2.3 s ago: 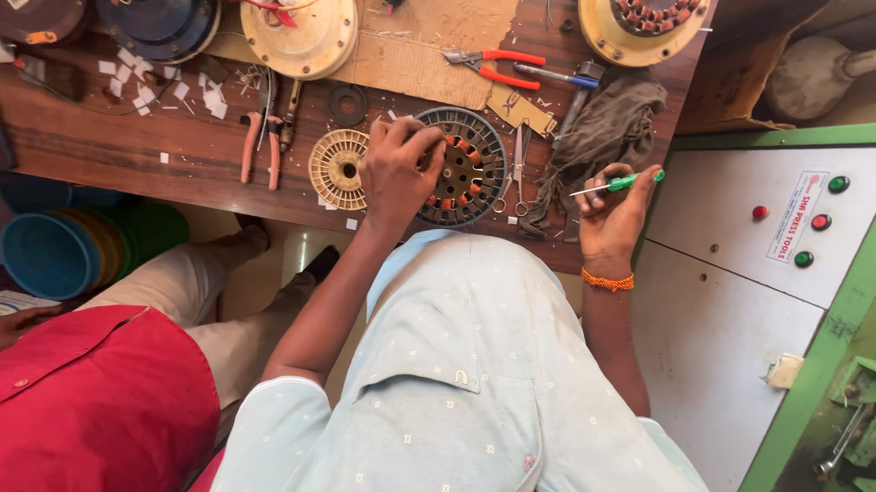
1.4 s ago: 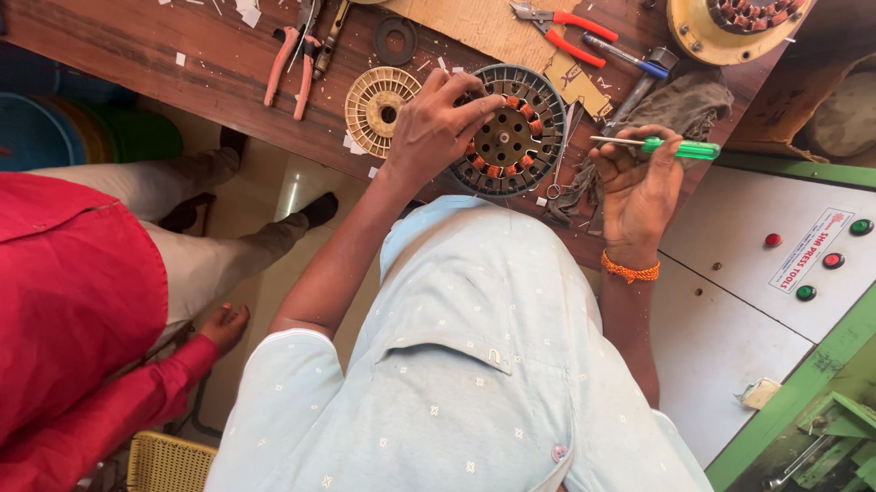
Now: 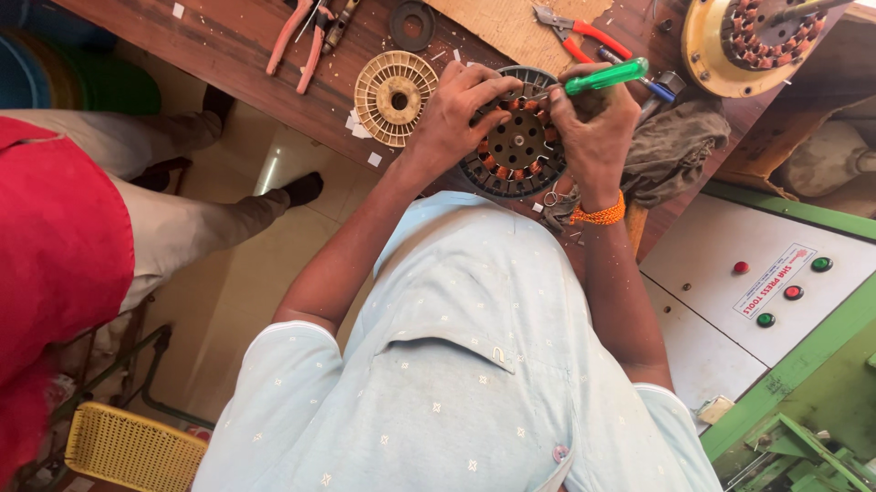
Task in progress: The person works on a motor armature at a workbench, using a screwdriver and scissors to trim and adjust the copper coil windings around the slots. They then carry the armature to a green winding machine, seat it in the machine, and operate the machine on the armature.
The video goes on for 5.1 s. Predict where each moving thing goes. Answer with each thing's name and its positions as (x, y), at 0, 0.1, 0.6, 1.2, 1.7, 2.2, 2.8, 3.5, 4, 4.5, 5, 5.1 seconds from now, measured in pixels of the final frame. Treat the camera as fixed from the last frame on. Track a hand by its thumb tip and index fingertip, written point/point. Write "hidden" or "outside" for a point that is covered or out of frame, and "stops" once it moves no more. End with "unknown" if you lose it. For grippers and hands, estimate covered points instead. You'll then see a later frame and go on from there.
green-handled screwdriver: (591, 82) (593, 81) (566, 68) (599, 47) (583, 59) (590, 73) (577, 78) (684, 164) (579, 205) (576, 153) stops
dark metal pipe tool: (653, 101) (653, 101) (653, 101) (653, 101) (653, 101) (653, 101) (653, 101) (653, 101) (653, 101) (653, 101) (665, 102) (644, 120)
left hand: (504, 117)/(515, 82) (504, 117)/(515, 82) (505, 118)/(520, 80) (516, 115)/(528, 79) (518, 115)/(530, 79) (519, 113)/(531, 77) (514, 113)/(527, 76) (496, 24)/(499, 8) outside outside outside outside
right hand: (554, 89)/(566, 78) (556, 89)/(566, 78) (536, 88)/(549, 74) (558, 76)/(573, 57) (547, 83)/(566, 64) (551, 83)/(568, 66) (543, 89)/(557, 75) (645, 164)/(657, 165) (560, 219)/(577, 210) (607, 150)/(613, 150) (631, 94)/(675, 80) (634, 108)/(649, 85)

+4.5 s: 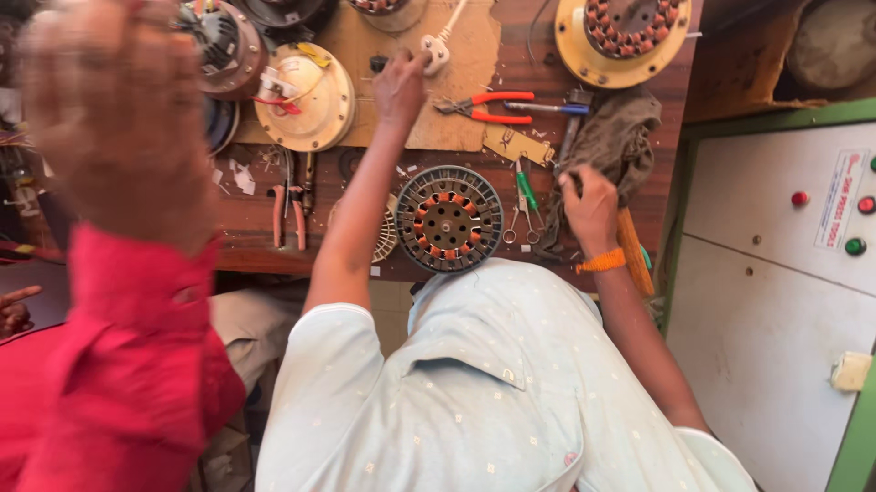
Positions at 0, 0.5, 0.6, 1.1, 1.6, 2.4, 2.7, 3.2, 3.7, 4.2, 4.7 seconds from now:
white three-pin plug: (434, 53) (394, 66) (382, 64) (283, 45) (351, 15) hidden hidden hidden hidden hidden hidden
dark metal pipe tool: (571, 133) (583, 118) (576, 138) (554, 167) (476, 10) hidden hidden hidden hidden hidden hidden
left hand: (427, 56)/(435, 37) (402, 49)/(386, 25) (336, 61)/(343, 38) (309, 119)/(325, 95) (421, 57)/(406, 25) (386, 189)/(388, 183) (388, 243)/(395, 237) (424, 231)/(420, 223) (415, 235)/(409, 223) (478, 244)/(456, 189) (483, 256)/(465, 175)
right hand: (562, 174)/(569, 171) (559, 118)/(592, 89) (568, 129)/(574, 102) (559, 195)/(563, 168) (479, 30)/outside (619, 222)/(610, 219) (607, 246)/(597, 245) (582, 271)/(574, 268) (589, 280)/(582, 276) (592, 278)/(584, 271) (583, 289)/(578, 281)

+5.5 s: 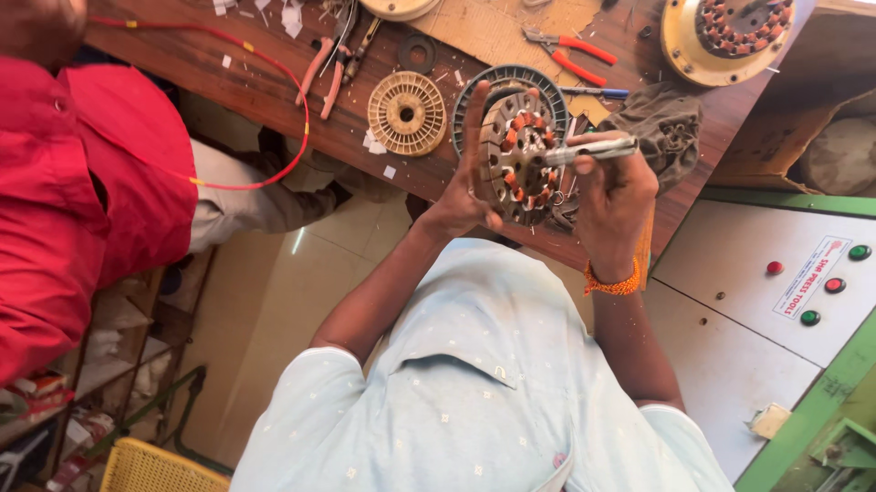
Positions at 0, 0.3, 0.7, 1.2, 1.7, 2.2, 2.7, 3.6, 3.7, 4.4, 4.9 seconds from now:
motor armature with copper coils: (524, 157) (532, 127) (522, 117) (513, 126) stops
left hand: (503, 228)/(478, 85) (458, 188)/(424, 140) (456, 191)/(456, 180) (462, 165)/(479, 148) (484, 159)/(491, 148) (459, 131)/(454, 138) (444, 127)/(446, 138) (429, 122)/(429, 109) (431, 115)/(436, 106) (476, 89)/(493, 82) (419, 135)/(428, 131)
right hand: (577, 145)/(574, 140) (556, 125)/(559, 114) (551, 113)/(538, 98) (657, 93)/(631, 94) (565, 129)/(563, 112) (528, 172)/(535, 167) (596, 139)/(586, 142) (583, 180)/(575, 178) (587, 195)/(579, 194) (592, 210)/(585, 208) (562, 190)/(563, 183)

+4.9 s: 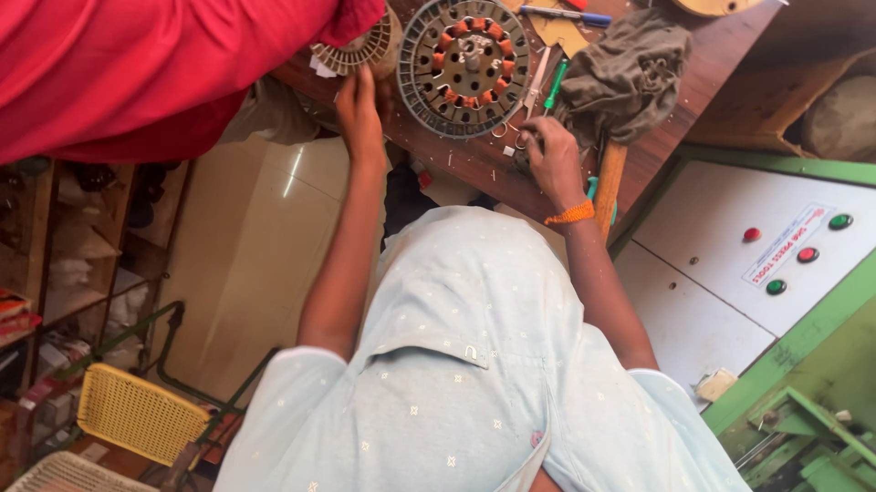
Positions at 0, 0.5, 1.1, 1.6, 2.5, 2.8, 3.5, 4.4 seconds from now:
steel scissors: (528, 98) (528, 98) (589, 95) (687, 39) (688, 29) (699, 46) (621, 109) (559, 125)
grey-brown cloth rag: (626, 77) (626, 77) (626, 77) (637, 76) (637, 65) (636, 58) (630, 60) (623, 74)
left hand: (361, 55)/(375, 52) (476, 145)/(475, 151) (482, 157)/(487, 143) (466, 153)/(474, 159) (461, 151)/(465, 162) (455, 151)/(460, 160) (464, 148)/(469, 158) (441, 157)/(446, 164)
right hand: (525, 133)/(527, 125) (520, 107)/(550, 39) (613, 100)/(619, 84) (692, 57)/(713, 45) (721, 30)/outside (727, 55)/(716, 38) (654, 84)/(636, 77) (548, 139)/(561, 101)

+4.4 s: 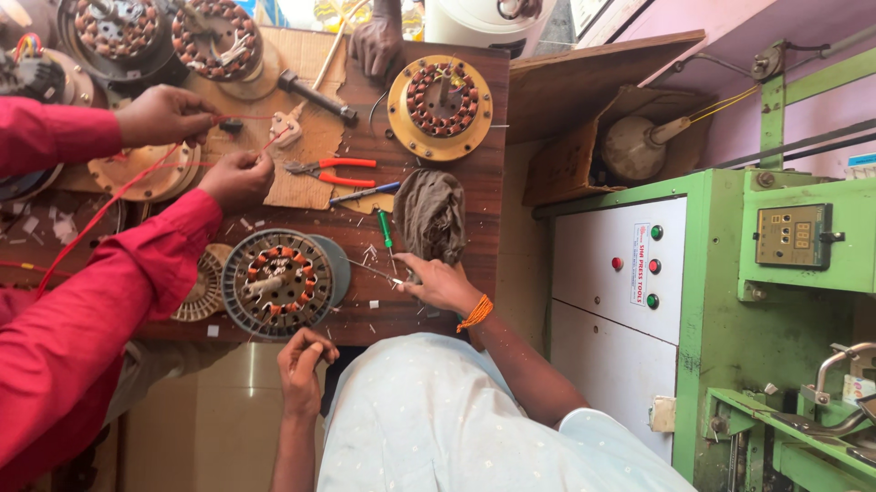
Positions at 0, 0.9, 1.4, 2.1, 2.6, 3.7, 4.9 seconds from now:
steel scissors: (394, 280) (391, 297) (401, 266) (425, 264) (409, 271) (462, 285) (434, 275)
left hand: (318, 345)/(325, 348) (332, 339)/(335, 347) (335, 337)/(339, 342) (328, 344)/(333, 348) (324, 351)/(330, 352) stops
right hand: (401, 287)/(398, 254) (384, 298)/(377, 254) (408, 281)/(394, 239) (421, 271)/(429, 257) (422, 255)/(422, 257) (474, 238)/(458, 244) (428, 274)/(421, 269)

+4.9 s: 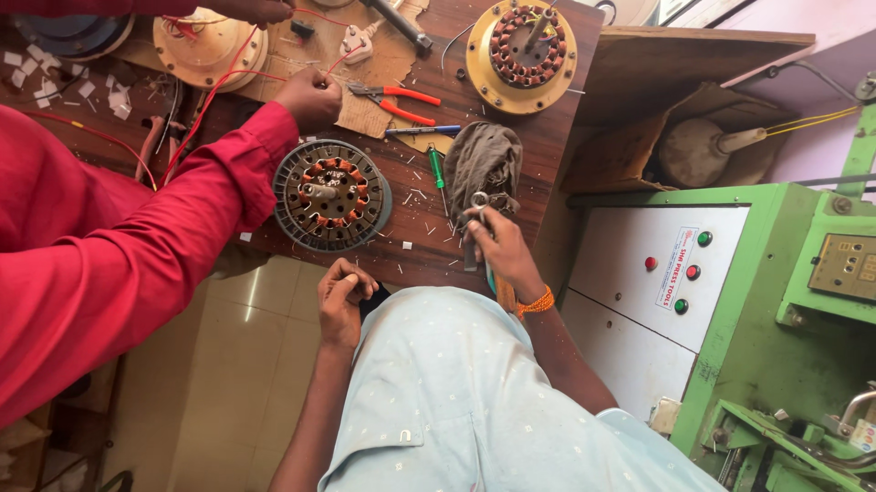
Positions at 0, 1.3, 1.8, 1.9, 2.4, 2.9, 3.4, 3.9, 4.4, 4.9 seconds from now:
steel scissors: (478, 225) (374, 274) (371, 265) (365, 278) (383, 258) (434, 242) (441, 217) (455, 207) (498, 208) (472, 240)
left hand: (354, 278)/(357, 282) (356, 278)/(357, 281) (357, 279)/(362, 276) (357, 277)/(365, 269) (374, 271)/(377, 277) (379, 281)/(384, 287) (393, 267)/(401, 264) (405, 261)/(414, 245) (350, 255)/(355, 251) (325, 227)/(311, 217)
right hand: (471, 224)/(464, 218) (378, 281)/(372, 264) (380, 280)/(373, 262) (386, 279)/(374, 262) (397, 268)/(382, 255) (414, 252)/(402, 245) (412, 220)/(417, 216) (417, 216)/(422, 221) (471, 187)/(469, 192) (460, 232)/(452, 222)

